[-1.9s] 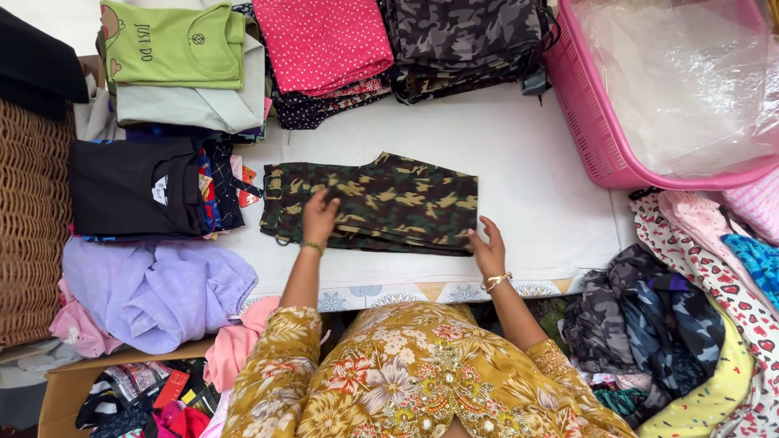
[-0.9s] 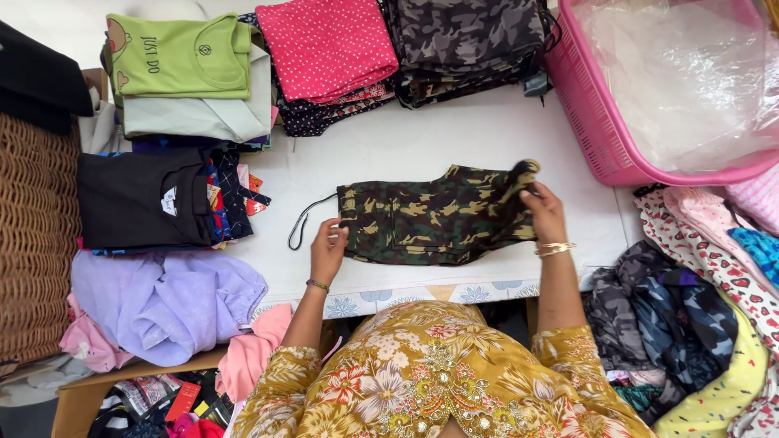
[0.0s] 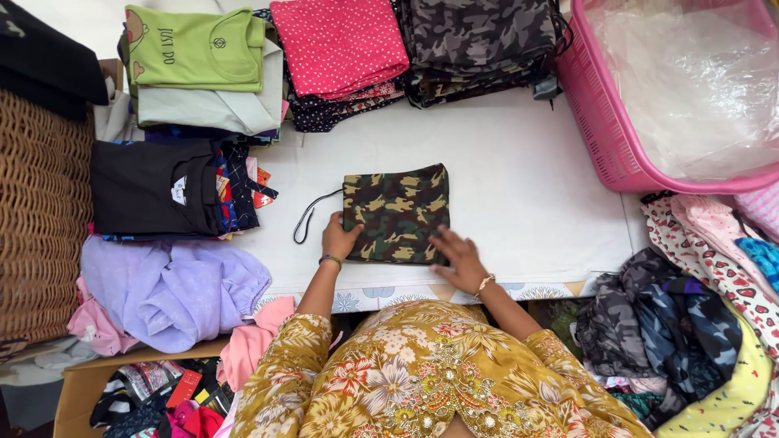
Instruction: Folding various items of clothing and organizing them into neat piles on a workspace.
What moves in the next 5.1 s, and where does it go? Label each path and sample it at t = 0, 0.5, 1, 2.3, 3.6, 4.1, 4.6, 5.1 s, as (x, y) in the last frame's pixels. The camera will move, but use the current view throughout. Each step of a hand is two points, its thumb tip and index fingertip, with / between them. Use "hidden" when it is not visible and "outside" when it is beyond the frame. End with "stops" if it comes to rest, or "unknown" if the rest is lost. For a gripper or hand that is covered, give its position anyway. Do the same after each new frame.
green camouflage pants: (396, 217) (356, 192) outside (458, 22) stops
pink and black striped shirt: hidden hidden hidden hidden (245, 243) (418, 223) (460, 217) (454, 181)
left hand: (361, 225)/(346, 216) (349, 191)/(352, 188) outside (186, 395)/(170, 409) (243, 255)/(240, 248) (260, 198)/(261, 197) (427, 276)/(426, 255) (382, 240)/(376, 223)
right hand: (432, 267)/(433, 235) (487, 225)/(495, 204) (487, 224)/(497, 203) (483, 229)/(491, 209) (481, 227)/(489, 208) (480, 238)/(484, 234) (477, 212)/(475, 202) (434, 225)/(410, 186)

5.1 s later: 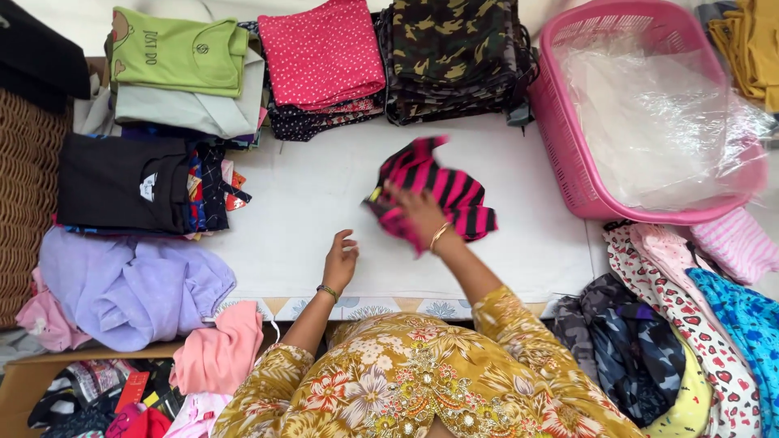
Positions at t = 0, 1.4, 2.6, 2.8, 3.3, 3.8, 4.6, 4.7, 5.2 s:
pink and black striped shirt: (432, 195) (381, 166) (393, 196) (394, 201) (400, 229) (398, 234) (395, 235) (392, 236) (359, 238)
left hand: (357, 250)/(352, 232) (263, 147)/(260, 148) (314, 210)/(306, 207) (317, 220)/(320, 210) (315, 213)/(306, 201) (326, 191)/(325, 188) (350, 239)/(339, 210) (349, 233)/(335, 209) (330, 231)/(334, 227)
right hand: (410, 236)/(389, 197) (521, 161)/(520, 154) (463, 207)/(474, 198) (473, 217)/(477, 203) (485, 225)/(487, 216) (478, 206)/(478, 201) (462, 225)/(477, 222) (452, 222)/(465, 216) (404, 235)/(412, 208)

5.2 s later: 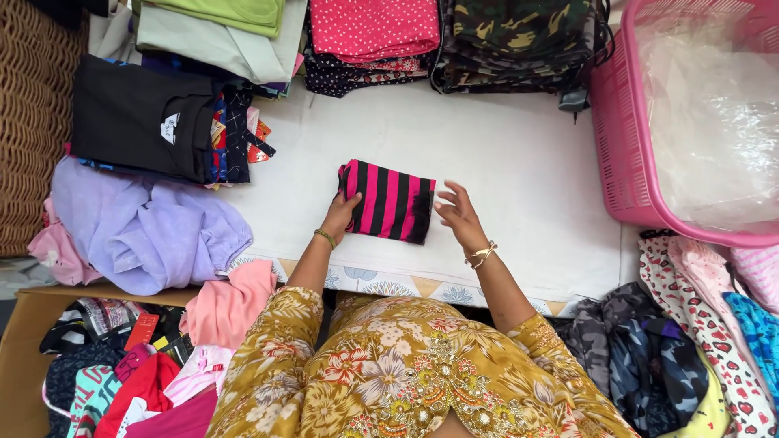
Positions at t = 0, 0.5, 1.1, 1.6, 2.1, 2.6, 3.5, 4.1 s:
pink and black striped shirt: (387, 202) (390, 203) (391, 205) (385, 199) (380, 197) (391, 196) (419, 216) (223, 157)
left hand: (359, 190)/(363, 187) (355, 171)/(347, 154) (374, 180)/(359, 163) (393, 198)/(393, 198) (427, 215)/(422, 202) (419, 201)/(418, 193) (378, 212)/(378, 206) (125, 160)/(118, 151)
right hand: (436, 205)/(447, 179) (438, 211)/(435, 212) (421, 225)/(431, 223) (428, 217)/(428, 206) (444, 202)/(440, 200) (474, 207)/(450, 202) (444, 226)/(449, 207) (248, 172)/(256, 121)

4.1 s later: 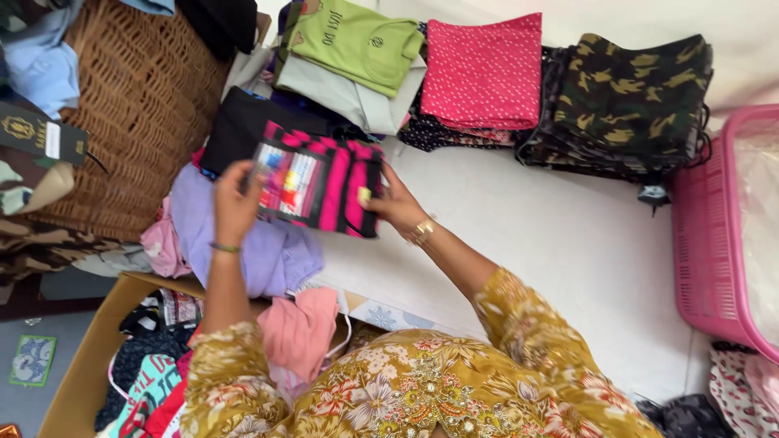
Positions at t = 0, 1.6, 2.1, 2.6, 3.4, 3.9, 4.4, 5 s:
pink and black striped shirt: (319, 180) (275, 132) stops
navy donut print T-shirt: hidden hidden hidden hidden (511, 227) (558, 223) (499, 273) (501, 276)
lavender garment: (262, 243) (70, 427) (209, 352) stops
light pink printed garment: (162, 243) (139, 278) (203, 270) stops
left hand: (262, 175)/(257, 167) (45, 421)/outside (234, 316)/(225, 320) unknown
right hand: (362, 203)/(374, 159) (415, 254)/(411, 246) (439, 262)/(434, 254) (444, 260)/(439, 252) (548, 257)/(542, 245) (547, 222)/(552, 207) (493, 302)/(498, 298) (500, 295)/(513, 280)

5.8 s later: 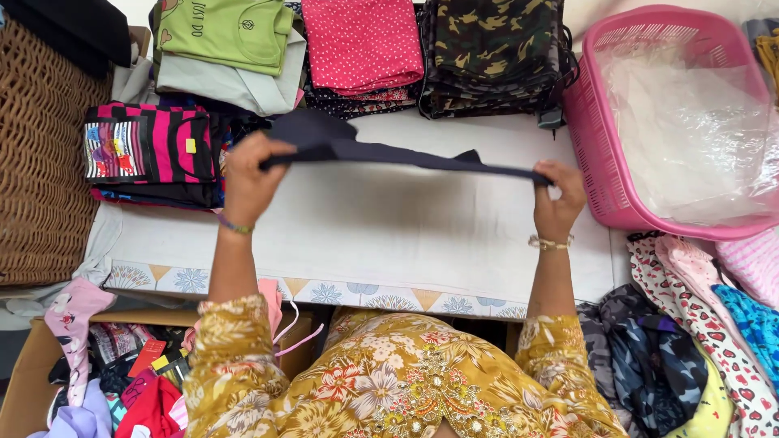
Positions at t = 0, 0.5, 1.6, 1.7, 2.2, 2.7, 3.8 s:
navy donut print T-shirt: (389, 152) (390, 199) (399, 218) (402, 217) (385, 231) stops
left hand: (288, 161)/(288, 150) (312, 238)/(311, 232) (316, 161)/(306, 155) (322, 166)/(315, 161) (295, 207)/(304, 202) (356, 217)/(347, 190) (359, 214)/(347, 188)
right hand: (536, 176)/(537, 168) (484, 248)/(481, 242) (469, 187)/(488, 166) (471, 190)/(478, 179) (493, 228)/(485, 219) (401, 235)/(408, 208) (472, 223)/(485, 226)

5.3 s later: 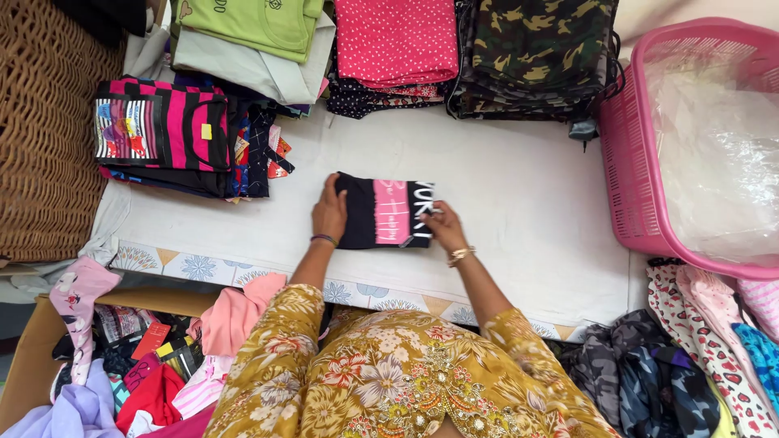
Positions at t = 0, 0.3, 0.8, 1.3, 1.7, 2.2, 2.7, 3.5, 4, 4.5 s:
navy donut print T-shirt: (383, 213) (410, 215) (408, 219) (409, 220) (393, 209) (426, 226) (435, 225) (223, 98) (190, 139) (190, 139)
left hand: (342, 190)/(333, 173) (372, 199)/(373, 182) (398, 209)/(391, 180) (376, 206)/(355, 195) (377, 197)/(379, 190) (465, 281)/(465, 262) (359, 251)/(353, 236) (340, 249)/(318, 222) (276, 246)/(265, 234) (166, 170)/(147, 186)
right hand: (420, 216)/(426, 211) (451, 221)/(467, 203) (422, 214)/(431, 190) (433, 212)/(438, 194) (459, 224)/(452, 218) (487, 225)/(454, 226) (461, 234)/(464, 225) (251, 93)/(247, 54) (369, 182)/(376, 156) (492, 249)/(507, 234)

